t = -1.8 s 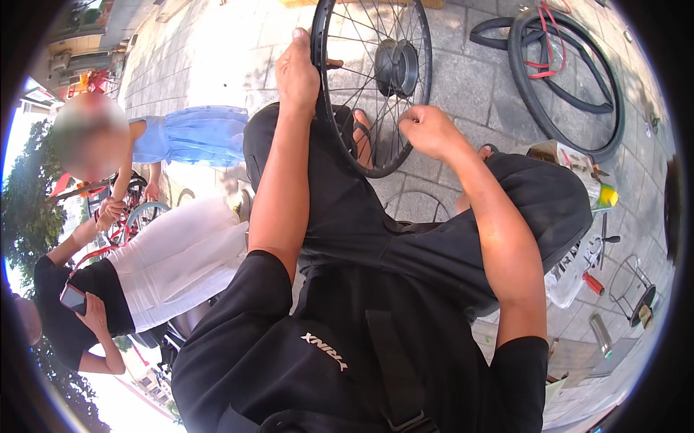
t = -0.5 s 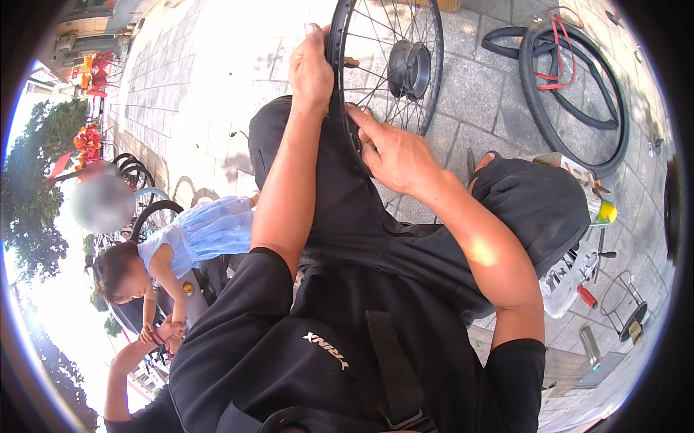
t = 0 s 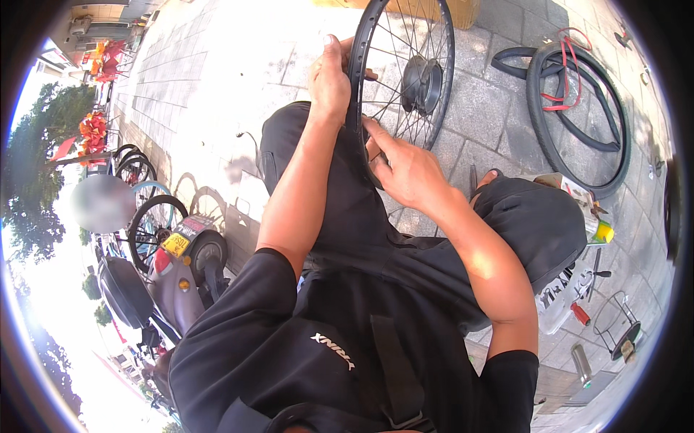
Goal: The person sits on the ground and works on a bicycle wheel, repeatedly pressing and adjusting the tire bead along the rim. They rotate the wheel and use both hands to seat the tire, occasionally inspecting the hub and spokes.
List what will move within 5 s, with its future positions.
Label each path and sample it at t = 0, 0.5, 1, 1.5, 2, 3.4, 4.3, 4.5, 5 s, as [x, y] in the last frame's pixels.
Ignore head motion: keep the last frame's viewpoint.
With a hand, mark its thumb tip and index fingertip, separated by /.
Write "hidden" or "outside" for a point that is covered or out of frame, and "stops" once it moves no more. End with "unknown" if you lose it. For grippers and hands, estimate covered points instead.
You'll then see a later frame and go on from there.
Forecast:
left hand: [329, 39]/[364, 44] [349, 37]/[373, 54] [357, 35]/[380, 54] [374, 38]/[393, 54] [380, 34]/[399, 55] [384, 34]/[397, 59] [378, 34]/[391, 60] stops
right hand: [383, 162]/[371, 121] [388, 159]/[377, 120] [389, 164]/[383, 120] [397, 164]/[395, 121] [402, 164]/[402, 120] [403, 168]/[398, 123] [402, 165]/[395, 121] [405, 165]/[405, 125] [399, 173]/[393, 143]

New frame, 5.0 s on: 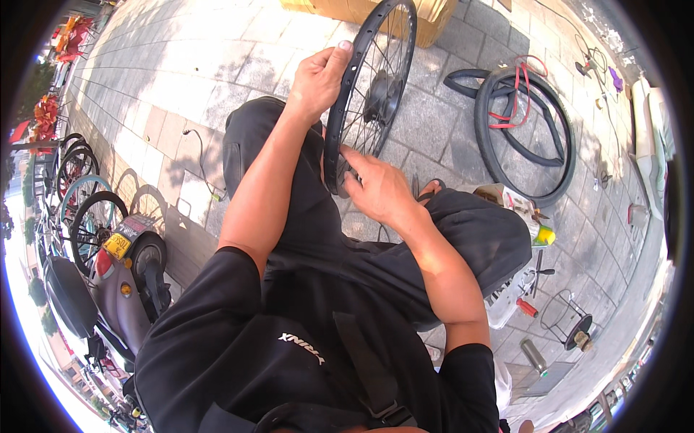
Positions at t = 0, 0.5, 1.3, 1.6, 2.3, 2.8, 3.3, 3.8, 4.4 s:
left hand: [346, 45]/[355, 68] [345, 45]/[355, 62] [338, 42]/[351, 57] [335, 42]/[349, 56] [342, 56]/[349, 67] [310, 51]/[336, 61] [338, 61]/[346, 74] [330, 53]/[337, 67] [314, 47]/[324, 55]
right hand: [350, 177]/[346, 149] [351, 178]/[345, 150] [350, 175]/[340, 150] [349, 176]/[339, 149] [349, 173]/[338, 150] [342, 170]/[335, 150] [348, 168]/[337, 147] [364, 142]/[359, 132] [372, 115]/[376, 85]

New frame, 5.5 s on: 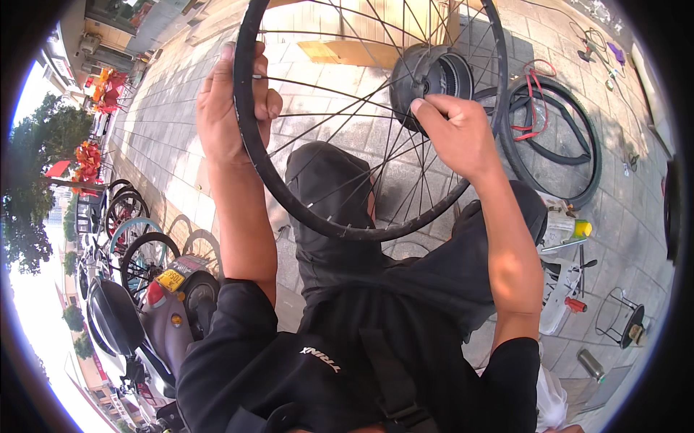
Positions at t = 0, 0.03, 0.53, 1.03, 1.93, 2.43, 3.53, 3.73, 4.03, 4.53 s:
black spoked bicycle wheel with hub motor: [401, 91] [396, 88] [322, 128] [298, 109] [342, 98] [390, 101] [394, 90] [390, 83] [416, 103] [396, 100]
left hand: [219, 55]/[259, 44] [199, 57]/[241, 42] [98, 112]/[135, 78] [117, 95]/[151, 77] unknown
right hand: [419, 107]/[435, 127] [418, 104]/[437, 126] [369, 150]/[395, 166] [345, 129]/[353, 72] [464, 104]/[471, 58] [514, 115]/[523, 68] [512, 109]/[521, 65] [514, 108]/[523, 66] [528, 114]/[537, 71] [527, 109]/[545, 64]

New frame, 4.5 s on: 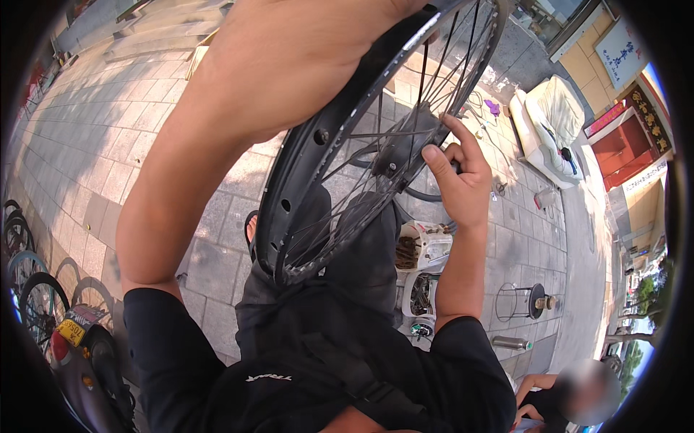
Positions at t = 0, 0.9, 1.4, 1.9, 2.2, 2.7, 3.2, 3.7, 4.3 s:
black spoked bicycle wheel with hub motor: [390, 141] [407, 125] [408, 130] [416, 133] [415, 125] [406, 123] [404, 123] [401, 119] [411, 118]
left hand: outside/[457, 21] outside/[423, 16] outside/[417, 1] outside outside outside outside outside outside
right hand: [429, 152]/[440, 129] [419, 159]/[437, 139] [401, 163]/[430, 123] [395, 156]/[419, 115] [392, 154]/[422, 110] [397, 156]/[427, 108] [398, 153]/[426, 108] [380, 156]/[400, 121] [330, 138]/[360, 100]

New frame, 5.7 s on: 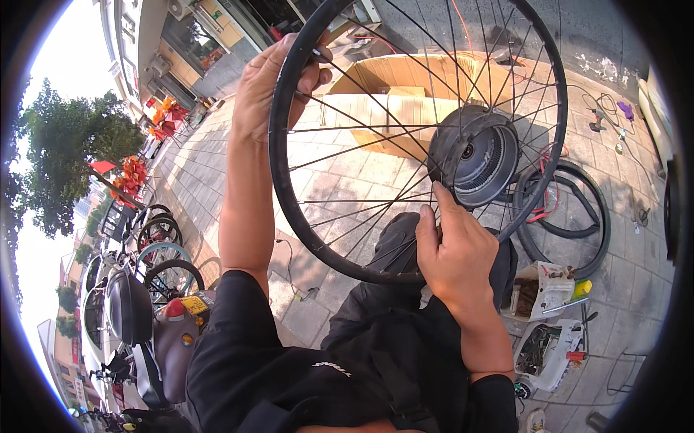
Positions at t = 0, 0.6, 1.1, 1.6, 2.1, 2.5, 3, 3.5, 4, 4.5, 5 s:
left hand: [280, 35]/[320, 35] [273, 43]/[312, 28] [273, 42]/[309, 31] [275, 28]/[319, 22] [288, 31]/[329, 19] [303, 29]/[335, 30] [300, 32]/[333, 36] [297, 34]/[330, 31] [293, 31]/[331, 31] [290, 34]/[329, 26] [286, 30]/[322, 30]
right hand: [430, 213]/[441, 187] [440, 216]/[450, 196] [439, 213]/[450, 187] [446, 207]/[454, 179] [451, 206]/[461, 178] [444, 187]/[453, 163] [443, 187]/[448, 163] [438, 187]/[446, 163] [437, 189]/[447, 164] [441, 199]/[451, 172] [437, 201]/[449, 171]

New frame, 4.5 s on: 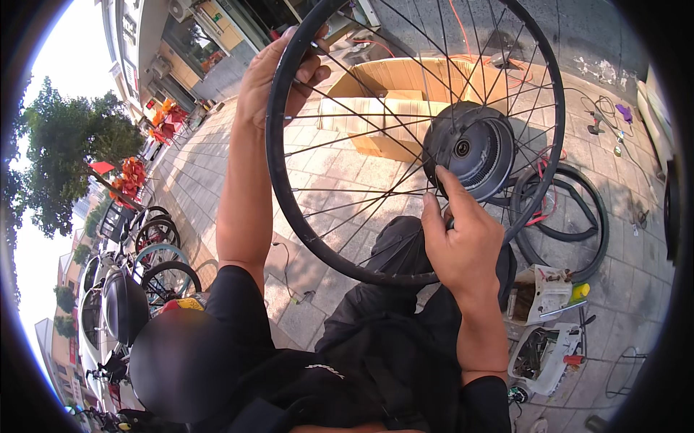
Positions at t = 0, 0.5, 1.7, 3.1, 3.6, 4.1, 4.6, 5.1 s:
black spoked bicycle wheel with hub motor: [442, 143] [444, 141] [438, 143] [447, 145] [450, 146] [454, 146] [454, 157] [466, 156]
left hand: [282, 36]/[321, 29] [278, 33]/[314, 33] [280, 40]/[322, 33] [263, 46]/[305, 35] [264, 43]/[304, 25] [277, 26]/[318, 19] [270, 25]/[314, 6] [276, 14]/[325, 3]
right hand: [432, 201]/[443, 173] [428, 203]/[441, 172] [430, 202]/[444, 172] [425, 208]/[436, 181] [426, 208]/[439, 181] [443, 204]/[448, 178] [459, 214]/[463, 192] [462, 216]/[469, 195]

